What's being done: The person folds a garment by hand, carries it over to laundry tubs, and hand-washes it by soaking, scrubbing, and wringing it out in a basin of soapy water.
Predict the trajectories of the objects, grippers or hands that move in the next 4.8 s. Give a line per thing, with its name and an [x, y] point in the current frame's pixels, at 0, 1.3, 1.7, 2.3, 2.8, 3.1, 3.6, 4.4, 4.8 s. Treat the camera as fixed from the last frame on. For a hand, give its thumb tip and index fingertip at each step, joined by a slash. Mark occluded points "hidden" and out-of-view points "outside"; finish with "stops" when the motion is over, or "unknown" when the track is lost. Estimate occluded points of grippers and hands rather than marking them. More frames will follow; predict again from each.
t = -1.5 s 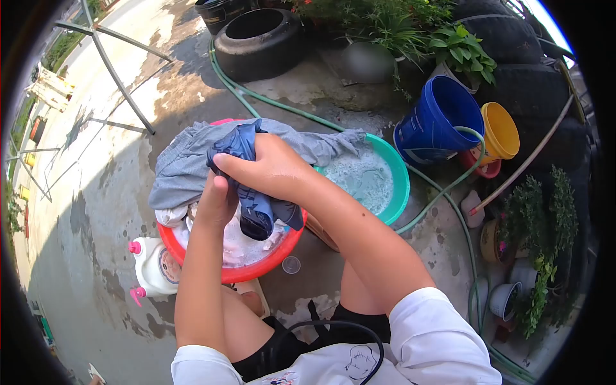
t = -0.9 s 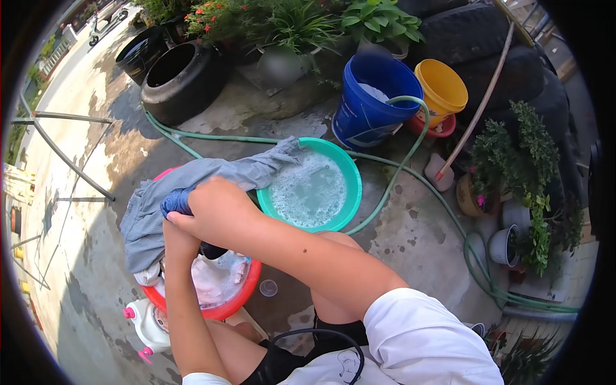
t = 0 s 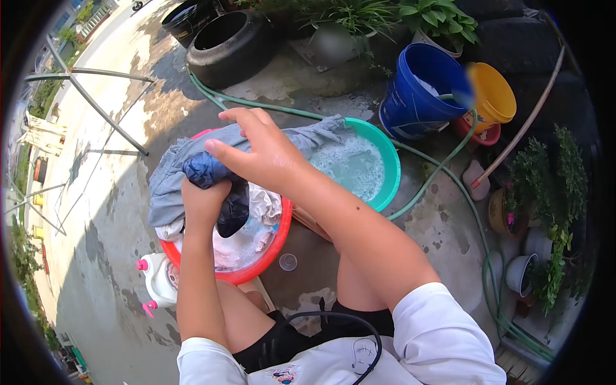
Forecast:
dark blue satin garment: [219, 191] [221, 257] [250, 253] [209, 263] [187, 255] [198, 257] [220, 228] [343, 181] [361, 182]
left hand: [225, 178]/[221, 163] [234, 232]/[228, 204] [251, 203]/[235, 176] [214, 221]/[199, 197] [194, 262]/[191, 247] [206, 264]/[204, 250] [232, 222]/[226, 210] [292, 190]/[276, 181] [290, 187]/[280, 183]
right hand: [215, 142]/[230, 133] [175, 219]/[188, 213] [176, 210]/[190, 203] [157, 230]/[169, 221] [308, 98]/[305, 96] [367, 210]/[377, 210] [354, 224]/[360, 217] [342, 194]/[351, 173] [327, 199]/[323, 189]

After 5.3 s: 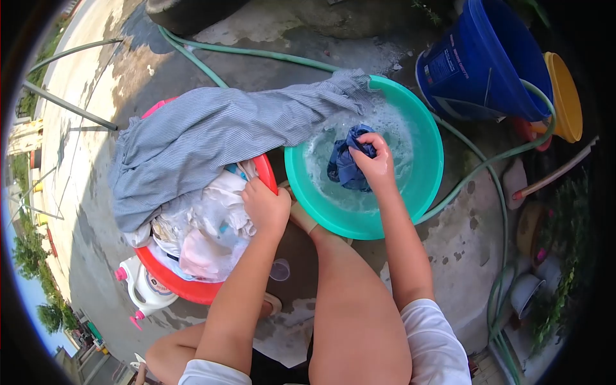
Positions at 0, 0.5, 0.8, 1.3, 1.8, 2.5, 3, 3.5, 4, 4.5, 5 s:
dark blue satin garment: [350, 160] [360, 162] [378, 161] [352, 154] [349, 154] [342, 163] [337, 166] [342, 154] [384, 161] [357, 158] [346, 181]
left hand: [276, 190]/[261, 184] [277, 189]/[262, 182] [276, 188]/[262, 181] [276, 188]/[262, 182] [275, 188]/[261, 181] [277, 188]/[262, 181] [278, 185]/[258, 172] [340, 174]/[355, 150] [333, 141]/[332, 141] [351, 145]/[364, 143] [361, 186]/[367, 183]
right hand: [349, 154]/[354, 145] [356, 177]/[353, 159] [348, 167]/[349, 162] [357, 184]/[363, 162] [354, 151]/[359, 141] [345, 154]/[348, 148] [347, 202]/[354, 179] [336, 190]/[344, 175] [425, 181]/[434, 170] [371, 178]/[379, 160] [343, 189]/[354, 180]

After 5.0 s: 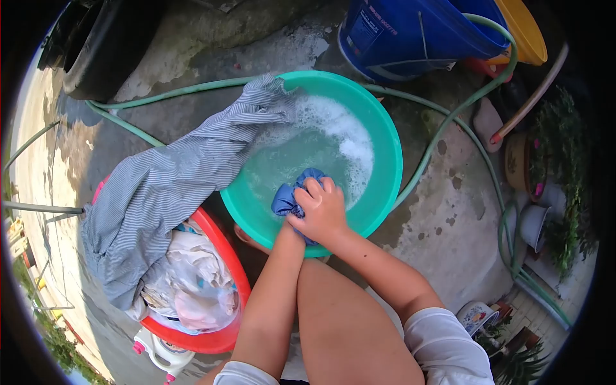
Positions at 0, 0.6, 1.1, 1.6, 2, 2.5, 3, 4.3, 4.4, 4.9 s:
dark blue satin garment: [296, 198] [320, 193] [311, 219] [303, 209] [334, 203] [323, 178] [300, 178] [335, 187] [340, 185] [340, 208]
left hand: [318, 195]/[323, 188] [322, 185]/[324, 157] [352, 198]/[345, 192] [271, 161]/[280, 166] [314, 200]/[309, 165] [341, 186]/[323, 182] [274, 148]/[266, 134] [365, 216]/[367, 211] [368, 216]/[371, 208] [376, 234]/[372, 233]
right hand: [291, 214]/[299, 200] [324, 170]/[327, 159] [313, 182]/[318, 171] [318, 195]/[326, 182] [331, 168]/[336, 162] [316, 181]/[323, 176] [325, 187]/[331, 185] [357, 197]/[357, 202] [360, 194]/[359, 200] [374, 206]/[372, 214]

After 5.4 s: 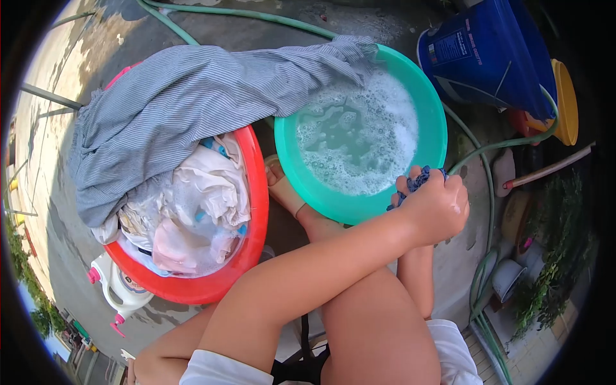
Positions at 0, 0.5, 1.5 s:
dark blue satin garment: [418, 183] [422, 187] [405, 141]
left hand: [444, 211]/[443, 209] [446, 217]/[446, 205] [400, 168]/[385, 112]
right hand: [433, 171]/[425, 182] [431, 179]/[426, 193] [465, 170]/[431, 126]

